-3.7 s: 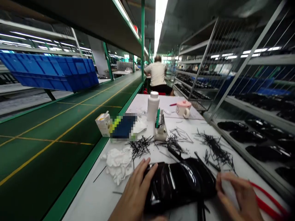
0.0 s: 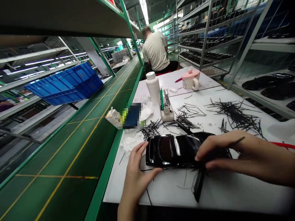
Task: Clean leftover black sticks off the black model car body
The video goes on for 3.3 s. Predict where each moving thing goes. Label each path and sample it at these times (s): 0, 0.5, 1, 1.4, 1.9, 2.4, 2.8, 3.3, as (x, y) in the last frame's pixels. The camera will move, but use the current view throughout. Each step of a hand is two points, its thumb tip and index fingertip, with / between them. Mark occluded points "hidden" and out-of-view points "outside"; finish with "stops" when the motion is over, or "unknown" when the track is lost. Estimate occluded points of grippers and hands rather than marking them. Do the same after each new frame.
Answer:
black model car body: (185, 150) (183, 150) (180, 149) (177, 147) (175, 145) (175, 147) (175, 147) (181, 148)
black tweezers: (228, 145) (231, 169) (221, 154) (221, 136) (228, 137) (238, 130) (247, 128) (240, 107)
left hand: (157, 164)/(148, 143) (157, 163)/(147, 142) (157, 162)/(148, 141) (161, 160)/(161, 148) (176, 158)/(180, 169) (178, 163)/(182, 177) (181, 166)/(187, 179) (176, 156)/(176, 171)
right hand: (213, 158)/(210, 150) (208, 165)/(196, 171) (196, 158)/(192, 163) (200, 150)/(201, 152) (208, 152)/(211, 154) (215, 146)/(220, 151) (218, 142)/(220, 145) (228, 117)/(228, 122)

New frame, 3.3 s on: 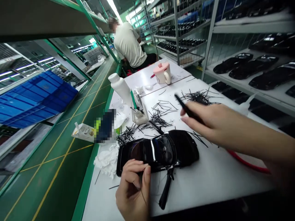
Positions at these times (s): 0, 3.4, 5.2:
black tweezers: (189, 110) (186, 139) (186, 139)
left hand: (144, 170)/(141, 191) (146, 170)/(146, 176) (147, 169)/(143, 175)
right hand: (185, 120)/(186, 123) (151, 166)/(157, 164) unknown

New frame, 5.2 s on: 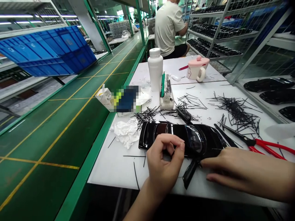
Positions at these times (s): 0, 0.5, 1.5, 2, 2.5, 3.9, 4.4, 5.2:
black model car body: (184, 139) (183, 135) (184, 135) (186, 137) (190, 135) stops
left hand: (180, 145)/(181, 148) (181, 150)/(185, 151) (184, 158)/(190, 166) (176, 145)/(185, 146) (188, 139)/(187, 147) (187, 142)/(180, 156) (186, 145)/(179, 158) (189, 148)/(184, 160)

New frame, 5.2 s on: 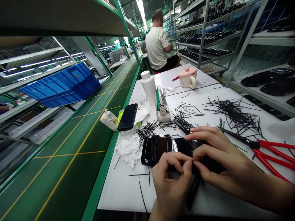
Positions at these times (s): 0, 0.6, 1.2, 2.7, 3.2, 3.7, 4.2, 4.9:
black model car body: (179, 152) (178, 152) (178, 151) (177, 151) (179, 151) (180, 152) (185, 156) (182, 155)
left hand: (187, 162)/(182, 176) (183, 159)/(178, 175) (184, 159)/(178, 175) (184, 160)/(176, 181) (184, 160)/(176, 182) (186, 162)/(180, 181) (172, 166)/(172, 182) (173, 168)/(175, 176)
right hand: (199, 158)/(198, 165) (195, 158)/(195, 162) (193, 159)/(193, 162) (192, 160)/(195, 165) (193, 160)/(195, 164) (199, 158)/(196, 164) (211, 167)/(212, 175) (210, 171)/(213, 179)

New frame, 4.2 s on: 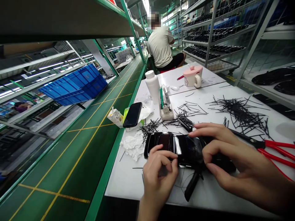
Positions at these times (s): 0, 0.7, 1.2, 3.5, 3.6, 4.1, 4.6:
black model car body: (184, 150) (182, 150) (177, 152) (180, 147) stops
left hand: (171, 160)/(171, 173) (173, 162)/(174, 168) (174, 164)/(177, 178) (177, 158)/(171, 158) stops
right hand: (209, 161)/(208, 167) (207, 164)/(209, 171) (195, 161)/(182, 159) (202, 164)/(196, 167) (203, 165)/(196, 168) (204, 160)/(194, 167) (204, 160)/(195, 165)

